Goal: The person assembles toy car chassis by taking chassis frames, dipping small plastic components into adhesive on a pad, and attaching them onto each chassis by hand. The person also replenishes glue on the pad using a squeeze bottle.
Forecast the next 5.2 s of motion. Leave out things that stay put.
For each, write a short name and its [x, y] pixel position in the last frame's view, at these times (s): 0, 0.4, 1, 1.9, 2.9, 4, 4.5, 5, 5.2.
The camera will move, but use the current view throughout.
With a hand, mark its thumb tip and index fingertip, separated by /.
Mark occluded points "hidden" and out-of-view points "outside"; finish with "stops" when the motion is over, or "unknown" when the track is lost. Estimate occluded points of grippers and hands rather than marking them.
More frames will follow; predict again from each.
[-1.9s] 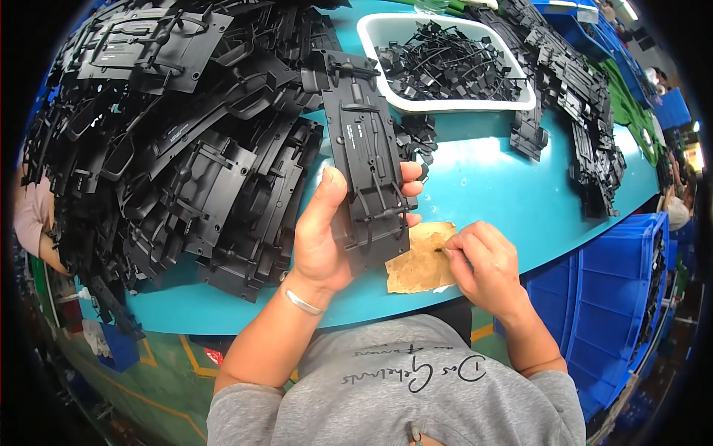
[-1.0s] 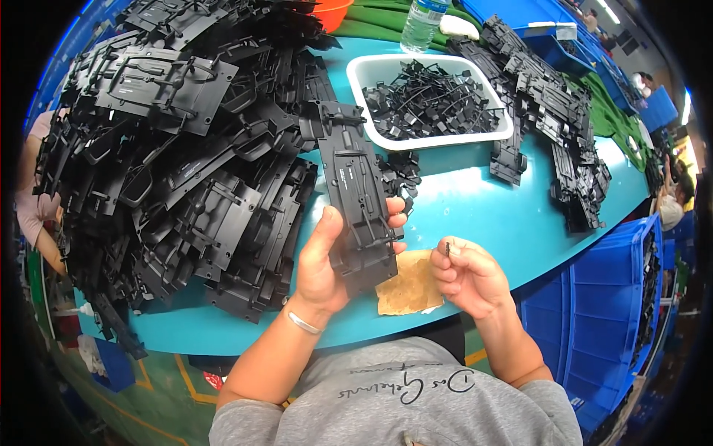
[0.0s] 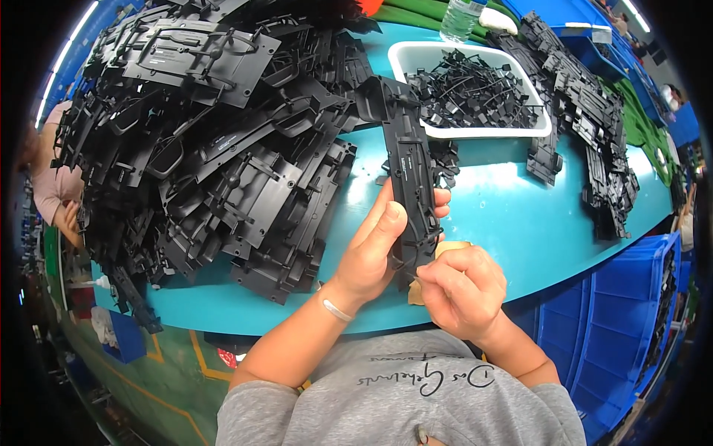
black toy car chassis: [410, 178] [413, 173] [389, 166] [396, 170] [401, 173] [403, 172] stops
small black plastic component: hidden hidden [444, 186] [464, 254] [456, 262] [454, 262] [455, 249] [456, 266] [472, 261]
left hand: [394, 198]/[424, 173] [403, 204]/[426, 175] [366, 188]/[415, 171] [375, 187]/[414, 172] [367, 187]/[423, 177] [374, 189]/[427, 180] unknown
right hand: [423, 278]/[423, 268] [423, 281]/[419, 271] [460, 203]/[454, 191] [471, 254]/[470, 247] [466, 261]/[463, 256] [466, 258]/[465, 256] [466, 250]/[466, 249] [466, 260]/[466, 257] [476, 256]/[478, 256]

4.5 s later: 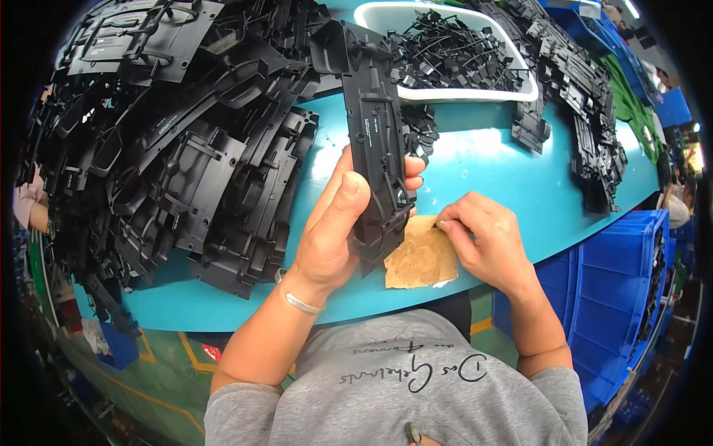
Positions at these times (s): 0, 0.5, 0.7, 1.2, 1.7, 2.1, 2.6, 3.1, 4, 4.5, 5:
small black plastic component: [437, 224] [438, 242] [456, 237] [483, 222] [442, 243] [439, 233] [455, 222] [462, 215] [440, 244] [434, 226] [435, 238]
right hand: [449, 225]/[449, 223] [448, 235]/[449, 232] [461, 231]/[462, 231] [489, 219]/[483, 226] [457, 245]/[454, 241] [454, 235]/[452, 230] [462, 215]/[457, 221] [470, 212]/[464, 221] [452, 249]/[451, 245] [449, 226]/[447, 222] [448, 236]/[449, 231]

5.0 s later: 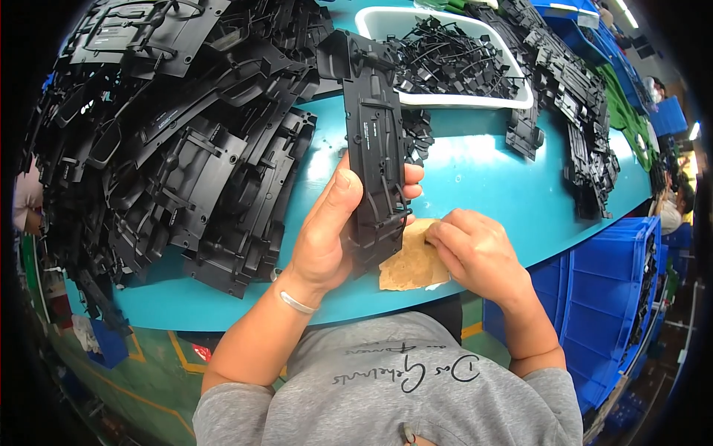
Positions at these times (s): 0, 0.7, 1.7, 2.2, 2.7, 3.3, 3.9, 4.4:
black toy car chassis: [374, 145] hidden [366, 152] [378, 152] [387, 156] [279, 6] hidden hidden
small black plastic component: [428, 241] [479, 224] [412, 240] [409, 240] [408, 242] hidden hidden hidden
right hand: [441, 239]/[441, 234] [483, 219]/[476, 227] [425, 246]/[427, 241] [422, 248]/[423, 243] [420, 247]/[420, 242] [503, 213]/[501, 205] [492, 198]/[490, 192] [496, 194]/[496, 181]

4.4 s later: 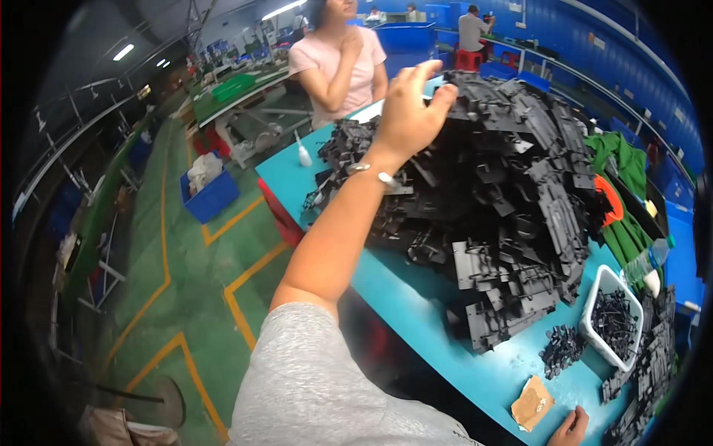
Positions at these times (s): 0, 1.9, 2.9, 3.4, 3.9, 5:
white glue squeeze bottle: [303, 155] [462, 286] [548, 386] [547, 388] [546, 388] [485, 311]
left hand: [446, 86]/[432, 65] [447, 291]/[463, 264] [528, 373]/[548, 373] [528, 374]/[548, 376] [528, 377]/[546, 376] [471, 318]/[488, 285]
right hand: [572, 413]/[577, 407] [561, 420]/[574, 412] [557, 426]/[569, 422] [557, 426]/[568, 422] [558, 426]/[568, 422] [567, 423]/[572, 417]

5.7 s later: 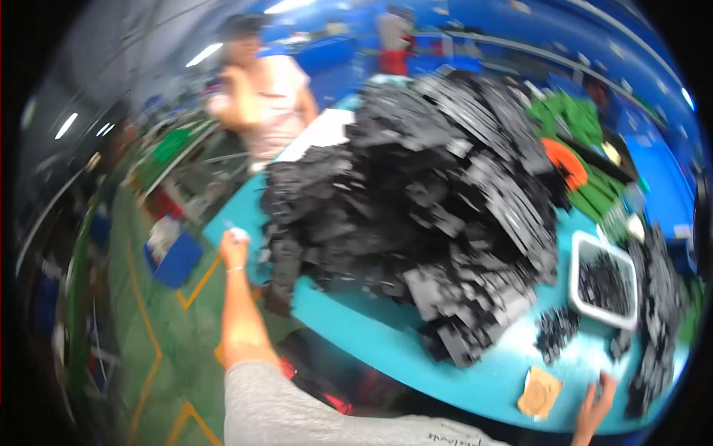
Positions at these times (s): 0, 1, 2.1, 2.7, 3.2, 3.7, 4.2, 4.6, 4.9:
black toy car chassis: hidden [636, 324] [547, 319] [546, 315] [542, 312] [543, 313] [544, 312] [545, 319] [543, 321]
white glue squeeze bottle: [237, 234] hidden [252, 239] stops
small black plastic component: hidden hidden [559, 328] [588, 346] [585, 362] [558, 381] [546, 385] [560, 382] [575, 377]
left hand: [244, 239]/[233, 233] [343, 270]/[322, 226] [552, 296]/[575, 312] [557, 300]/[570, 311] [557, 301]/[571, 310] [558, 299]/[571, 308] [562, 302]/[573, 311] [556, 298]/[573, 310] [542, 294]/[567, 315]
right hand: [592, 387]/[601, 374] [628, 355]/[638, 346] [564, 332]/[566, 331] [592, 348]/[588, 345] [590, 356]/[585, 356] [562, 384]/[562, 381] [551, 390]/[553, 386] [564, 384]/[565, 384] [578, 376]/[574, 379]

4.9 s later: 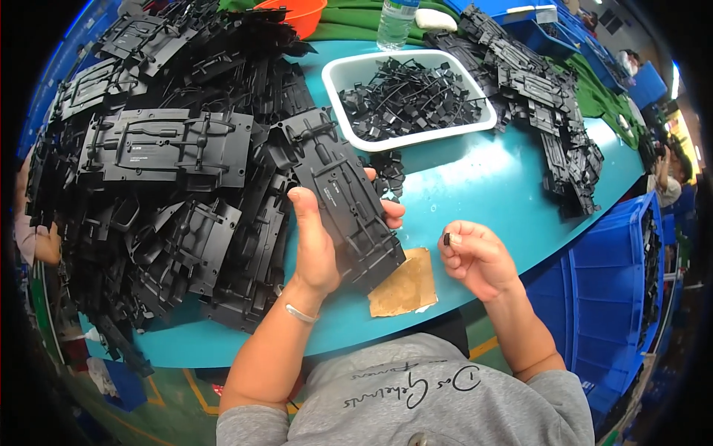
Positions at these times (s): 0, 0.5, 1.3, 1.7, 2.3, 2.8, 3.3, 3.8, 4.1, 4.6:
black toy car chassis: [340, 201] [345, 190] [356, 194] [356, 193] [352, 188] [327, 182] [326, 182] [334, 182] stops
small black plastic component: [447, 239] [426, 268] [381, 280] [379, 280] [371, 277] hidden hidden hidden hidden hidden
small black plastic component: hidden hidden hidden hidden hidden [392, 171] [425, 190] [422, 264] [411, 262] [416, 262]
left hand: [281, 186]/[372, 173] [296, 174]/[372, 162] [311, 177]/[389, 169] [317, 184]/[387, 167] [310, 185]/[383, 167] [287, 181]/[357, 155] [289, 183]/[356, 155] [294, 179]/[362, 157] stops
right hand: [450, 236]/[448, 242] [441, 260]/[441, 260] [397, 282]/[386, 276] [397, 278]/[387, 275] [395, 279]/[383, 268] [398, 174]/[400, 167] [428, 184]/[421, 183] [430, 260]/[426, 256] [425, 262]/[421, 259] [432, 258]/[426, 255]

